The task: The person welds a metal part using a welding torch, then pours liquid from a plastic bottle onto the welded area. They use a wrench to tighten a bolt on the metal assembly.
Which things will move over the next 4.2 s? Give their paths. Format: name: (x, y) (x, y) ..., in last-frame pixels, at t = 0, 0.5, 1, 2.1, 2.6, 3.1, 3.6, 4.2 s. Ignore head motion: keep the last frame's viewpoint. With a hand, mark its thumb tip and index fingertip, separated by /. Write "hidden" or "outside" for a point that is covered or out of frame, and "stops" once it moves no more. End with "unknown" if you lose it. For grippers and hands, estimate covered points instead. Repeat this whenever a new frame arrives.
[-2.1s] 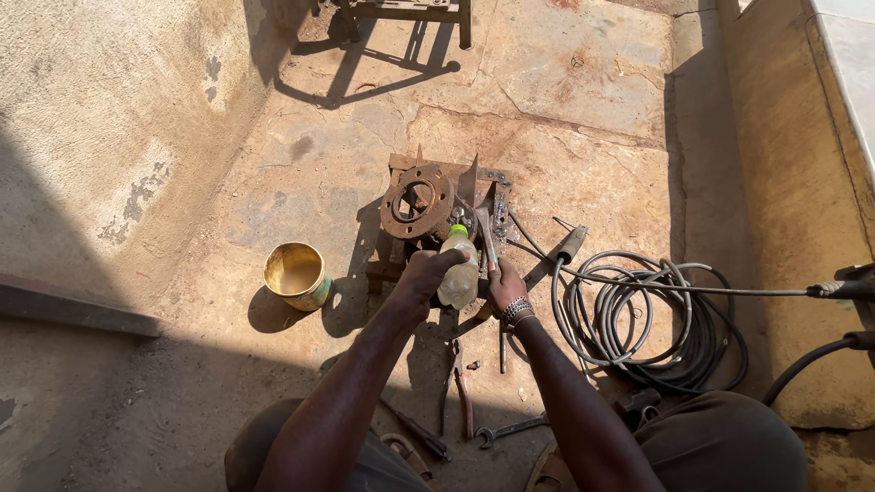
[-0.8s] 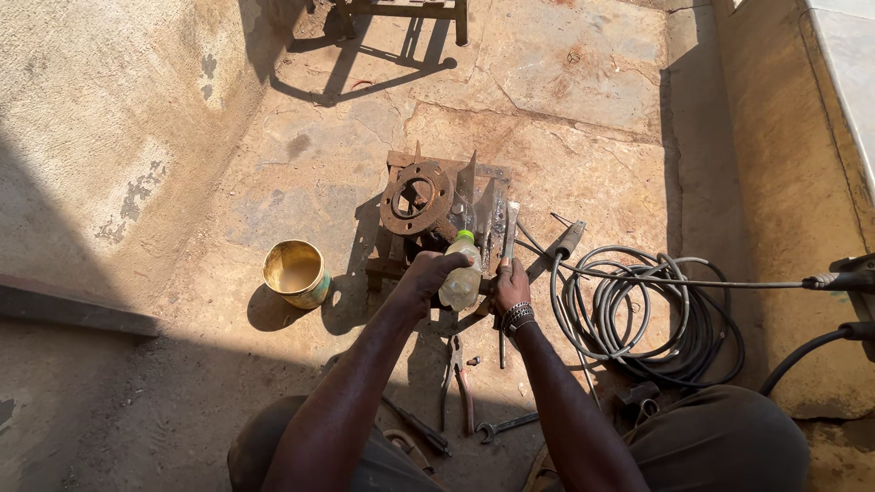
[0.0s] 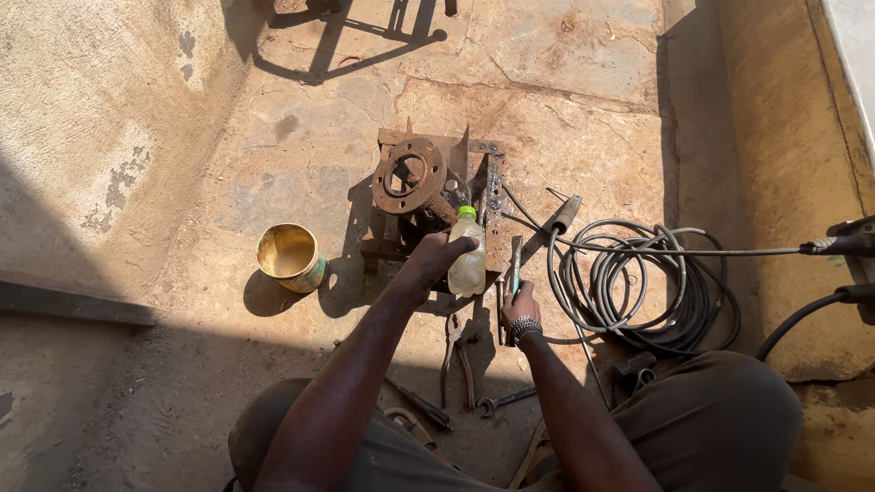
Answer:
clear plastic bottle with green cap: (466, 253) (501, 229) (501, 210) (521, 148) (520, 149) (533, 146) stops
flat metal bar with teal paint: (514, 277) (506, 329) stops
left hand: (471, 242)/(474, 252) (497, 221)/(500, 226) (472, 202)/(482, 213) (419, 230)/(397, 196) stops
right hand: (501, 274)/(519, 264) (519, 249)/(505, 195) (503, 217)/(509, 188) (496, 167)/(514, 145) (494, 167)/(512, 142) (503, 161)/(521, 143) stops

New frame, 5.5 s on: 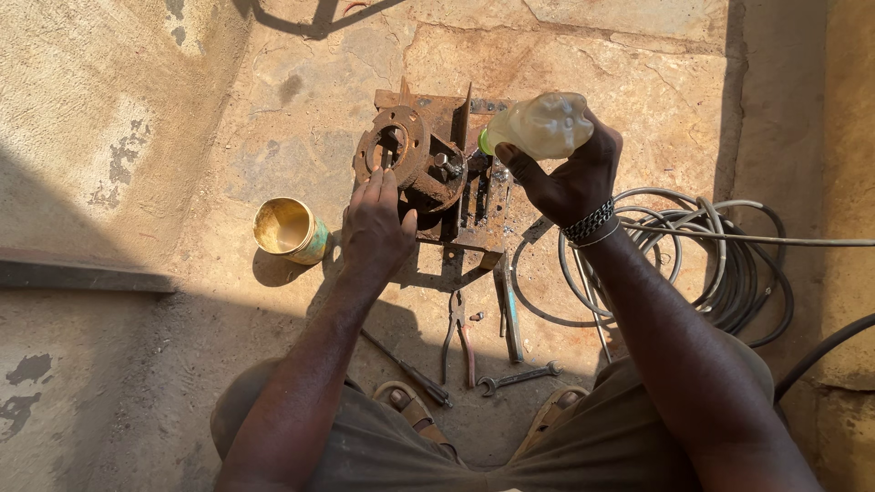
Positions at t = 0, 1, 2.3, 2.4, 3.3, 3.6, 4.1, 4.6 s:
clear plastic bottle with green cap: (540, 127) (547, 132) (446, 198) (429, 193) (398, 170) (382, 171) stops
flat metal bar with teal paint: (509, 310) (509, 310) (512, 299) (509, 295) (481, 177) (475, 175) (504, 133) (491, 153)
left hand: (410, 214)/(383, 171) (414, 213)/(385, 170) (461, 221)/(440, 193) (443, 219)/(421, 182) (400, 193)/(387, 155) (388, 194)/(370, 157) (395, 195)/(377, 155) (397, 193)/(377, 155)
right hand: (501, 148)/(531, 110) (506, 153)/(542, 108) (492, 318)/(519, 297) (493, 319)/(520, 297) (512, 185)/(511, 152) (513, 179)/(510, 152) (512, 172)/(518, 139) (514, 183)/(517, 152)

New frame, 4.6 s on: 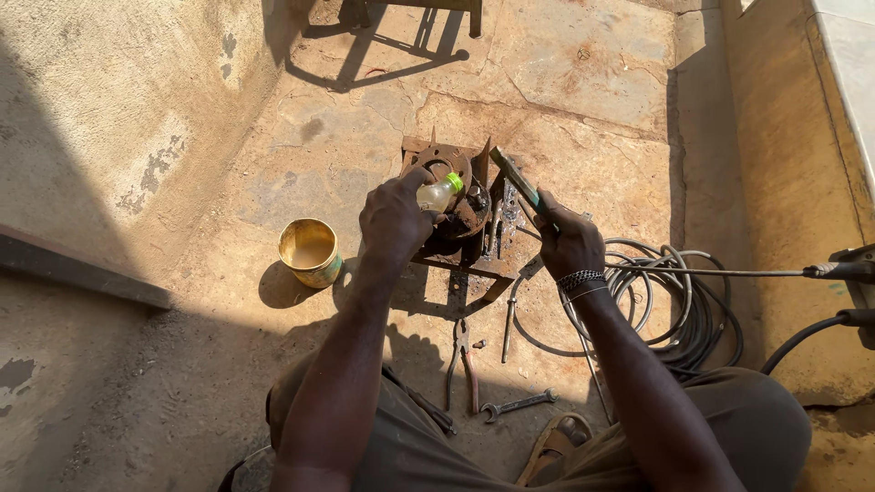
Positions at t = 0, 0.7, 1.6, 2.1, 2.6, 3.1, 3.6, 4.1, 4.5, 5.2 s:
flat metal bar with teal paint: (524, 189) (534, 182) (543, 170) (504, 184) (500, 206) (525, 179) (522, 175) (508, 189) stops
right hand: (536, 216)/(539, 192) (534, 212)/(536, 187) (539, 206)/(545, 179) (523, 218)/(518, 193) (522, 227)/(520, 205) (528, 210)/(528, 185) (527, 209)/(524, 187) (527, 215)/(525, 192) (522, 218)/(521, 203) (518, 213)/(518, 189)

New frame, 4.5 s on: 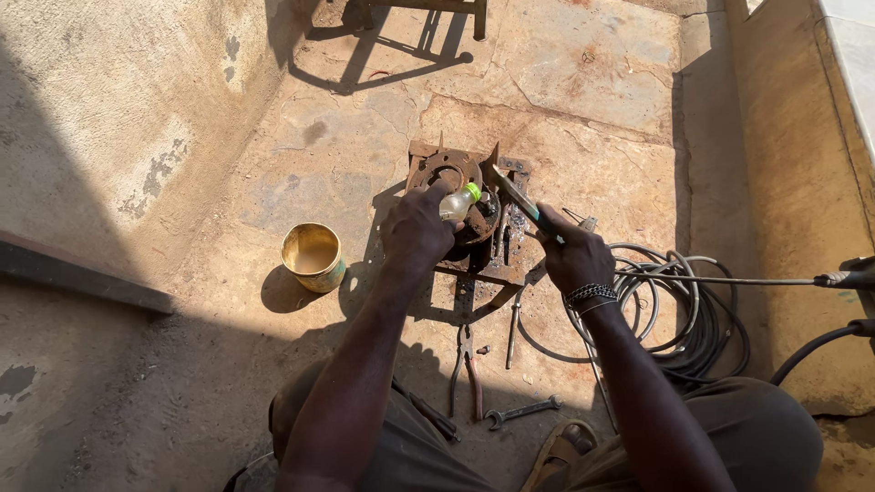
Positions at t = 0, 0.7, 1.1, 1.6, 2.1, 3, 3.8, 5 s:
clear plastic bottle with green cap: (455, 205) (444, 208) (435, 207) (457, 202) (454, 199) (453, 232) (455, 224) (444, 204)
flat metal bar with teal paint: (524, 204) (515, 201) (520, 211) (531, 195) (532, 188) (556, 199) (542, 204) (549, 188)
left hand: (460, 224)/(445, 192) (451, 226)/(440, 192) (444, 224)/(434, 187) (460, 226)/(451, 193) (456, 217)/(449, 186) (458, 250)/(452, 226) (460, 242)/(454, 210) (453, 225)/(439, 191)
right hand: (531, 230)/(530, 214) (528, 226)/(528, 202) (533, 243)/(530, 211) (543, 229)/(545, 196) (539, 224)/(539, 198) (570, 232)/(569, 201) (555, 238)/(556, 204) (551, 229)/(558, 199)

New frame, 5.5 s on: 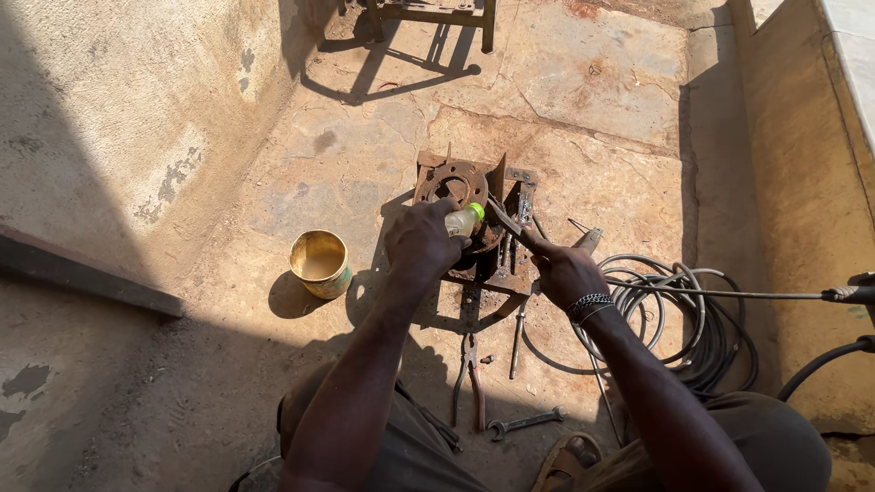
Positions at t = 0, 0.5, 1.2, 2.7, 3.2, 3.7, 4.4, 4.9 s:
clear plastic bottle with green cap: (458, 223) (451, 215) (479, 222) (473, 230) (495, 223) (472, 231) (482, 220) (482, 221)
flat metal bar with teal paint: (521, 232) (543, 201) (523, 226) (550, 193) (530, 212) (530, 219) (532, 241) (535, 200)
left hand: (466, 243)/(453, 211) (466, 244)/(456, 210) (466, 249)/(453, 215) (468, 261)/(460, 240) (467, 260)/(463, 237) (466, 260)/(454, 240) (471, 253)/(457, 233) (473, 258)/(461, 232)
right hand: (539, 257)/(530, 233) (551, 244)/(554, 214) (546, 245)/(545, 224) (551, 233)/(553, 206) (552, 245)/(547, 218) (558, 236)/(561, 212) (560, 243)/(551, 232) (541, 240)/(542, 206)

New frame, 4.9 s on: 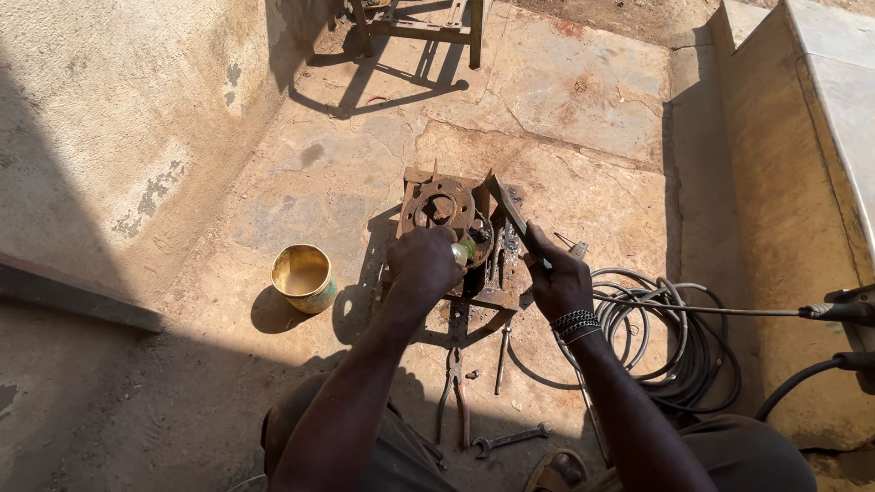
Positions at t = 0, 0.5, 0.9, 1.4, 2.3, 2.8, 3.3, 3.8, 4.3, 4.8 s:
clear plastic bottle with green cap: (454, 256) (444, 262) (444, 258) (443, 262) (466, 357) (421, 387) (451, 325) stops
flat metal bar with teal paint: (518, 220) (517, 234) (510, 250) (515, 240) (539, 359) (538, 387) stops
rusty metal assembly with round flange: (459, 238) (459, 238) (459, 238) (459, 238) (459, 238) (459, 238) (455, 239) (456, 256) (451, 276) (461, 268)
left hand: (458, 276)/(446, 250) (458, 272)/(448, 246) (462, 271)/(448, 248) (460, 273)/(450, 251) (435, 363)/(443, 337) (391, 372)/(397, 357) (448, 299)/(466, 314) (433, 307)/(431, 321) (398, 314)/(403, 322) (373, 220)/(355, 222)
right hand: (525, 259)/(526, 226) (536, 256)/(536, 228) (528, 274)/(523, 254) (539, 264)/(536, 238) (530, 373)/(540, 376) (539, 292)/(539, 275) (599, 271)/(606, 249) (557, 268)/(561, 246) (547, 267)/(551, 244) (560, 270)/(565, 248)

